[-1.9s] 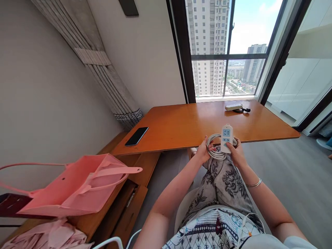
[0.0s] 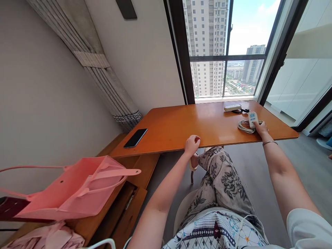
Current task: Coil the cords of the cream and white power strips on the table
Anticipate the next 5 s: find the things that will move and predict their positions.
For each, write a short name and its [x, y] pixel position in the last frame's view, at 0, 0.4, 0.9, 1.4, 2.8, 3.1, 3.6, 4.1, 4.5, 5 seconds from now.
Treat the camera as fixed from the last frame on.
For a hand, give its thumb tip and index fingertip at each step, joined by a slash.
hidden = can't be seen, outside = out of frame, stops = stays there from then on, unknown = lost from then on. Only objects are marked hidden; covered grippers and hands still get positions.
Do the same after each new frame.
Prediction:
left hand: [198, 140]/[200, 140] [199, 141]/[201, 141] [204, 143]/[206, 140] [205, 147]/[206, 140] [204, 148]/[205, 141] stops

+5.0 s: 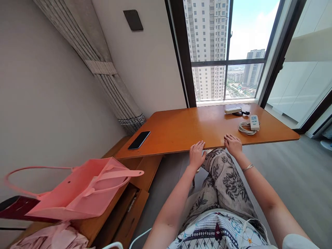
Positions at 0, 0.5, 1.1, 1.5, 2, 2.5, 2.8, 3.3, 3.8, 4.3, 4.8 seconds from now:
white power strip with white cord: [255, 123] [255, 123] [255, 123] [255, 123] [254, 122] [253, 121] [251, 121] [225, 122] [214, 125] [215, 124] [218, 123]
left hand: [204, 151]/[206, 143] [207, 146]/[206, 143] [202, 138]/[199, 134] [202, 138]/[199, 136] [202, 138]/[199, 136] [202, 138]/[199, 136] [202, 138]/[200, 136] [201, 136]/[200, 134] [207, 134]/[207, 130] [211, 131]/[210, 128] [206, 130]/[206, 124]
right hand: [225, 140]/[223, 137] [225, 140]/[223, 137] [226, 140]/[224, 137] [231, 136]/[230, 133] [251, 124]/[263, 124] [247, 129]/[256, 126] [245, 129]/[253, 125] [222, 131]/[226, 126] [212, 133]/[215, 128] [212, 133]/[216, 127] [214, 130]/[217, 127]

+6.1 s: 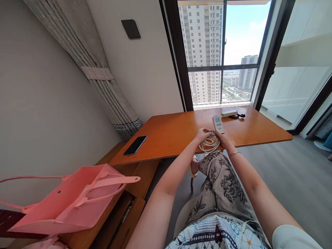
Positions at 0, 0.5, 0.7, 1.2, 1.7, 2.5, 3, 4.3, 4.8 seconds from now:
white power strip with white cord: [218, 124] [220, 125] [225, 124] [229, 124] [245, 122] [261, 123] [259, 124] [253, 124] [252, 124]
left hand: [212, 133]/[209, 132] [211, 131]/[207, 125] [213, 141]/[212, 135] [204, 137]/[205, 140] [182, 128]/[184, 128] [163, 125]/[168, 129] [177, 134]/[170, 128] [204, 145]/[202, 142] [197, 150]/[201, 145]
right hand: [213, 132]/[216, 128] [216, 130]/[219, 129] [220, 128]/[222, 129] [223, 127]/[225, 129] [237, 120]/[238, 124] [252, 120]/[253, 124] [249, 123]/[252, 127] [244, 126]/[247, 127] [244, 126]/[247, 127]

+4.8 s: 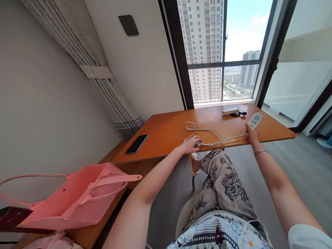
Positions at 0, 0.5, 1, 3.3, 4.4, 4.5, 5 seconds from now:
white power strip with white cord: [254, 122] [253, 122] [253, 122] [272, 127] [270, 127] stops
left hand: [198, 148]/[202, 144] [200, 141]/[200, 138] [203, 144]/[201, 143] [162, 133]/[162, 132] [165, 134]/[168, 131] [163, 135]/[167, 132] [161, 134]/[159, 133]
right hand: [245, 124]/[249, 125] [244, 124]/[249, 126] [244, 124]/[248, 125] [263, 128]/[277, 124] [228, 137]/[226, 137] [228, 135]/[226, 135] [229, 134]/[227, 133]

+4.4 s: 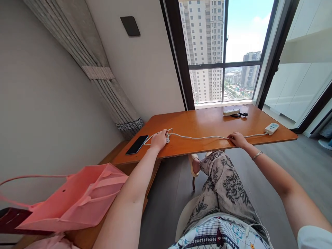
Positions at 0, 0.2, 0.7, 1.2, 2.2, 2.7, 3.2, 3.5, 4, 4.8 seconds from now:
cream power strip with black cord: [231, 112] [231, 112] [231, 112] [231, 112] [231, 112] [231, 112] [230, 116] [227, 116] [213, 122] [211, 126]
left hand: [166, 135]/[168, 132] [163, 136]/[168, 132] [162, 135]/[160, 134] unknown
right hand: [229, 138]/[227, 138] [229, 137]/[227, 136] [230, 135]/[228, 134] [229, 128]/[228, 127] [229, 121]/[235, 116] [230, 119]/[235, 115] [231, 121]/[233, 120] [228, 121]/[229, 121] [216, 129]/[214, 128] [210, 132]/[215, 128]

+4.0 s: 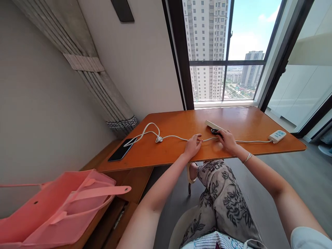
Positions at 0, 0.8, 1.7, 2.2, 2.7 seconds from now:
cream power strip with black cord: [215, 127] [212, 131] [227, 123] [231, 126] [225, 130]
left hand: [201, 140]/[202, 135] [212, 153]/[213, 149] [205, 146]/[206, 143] [198, 135]/[199, 137] [212, 147]/[207, 140]
right hand: [217, 135]/[215, 133] [210, 136]/[216, 132] [225, 126]/[224, 130] [226, 129]/[227, 132] [221, 130]/[222, 133]

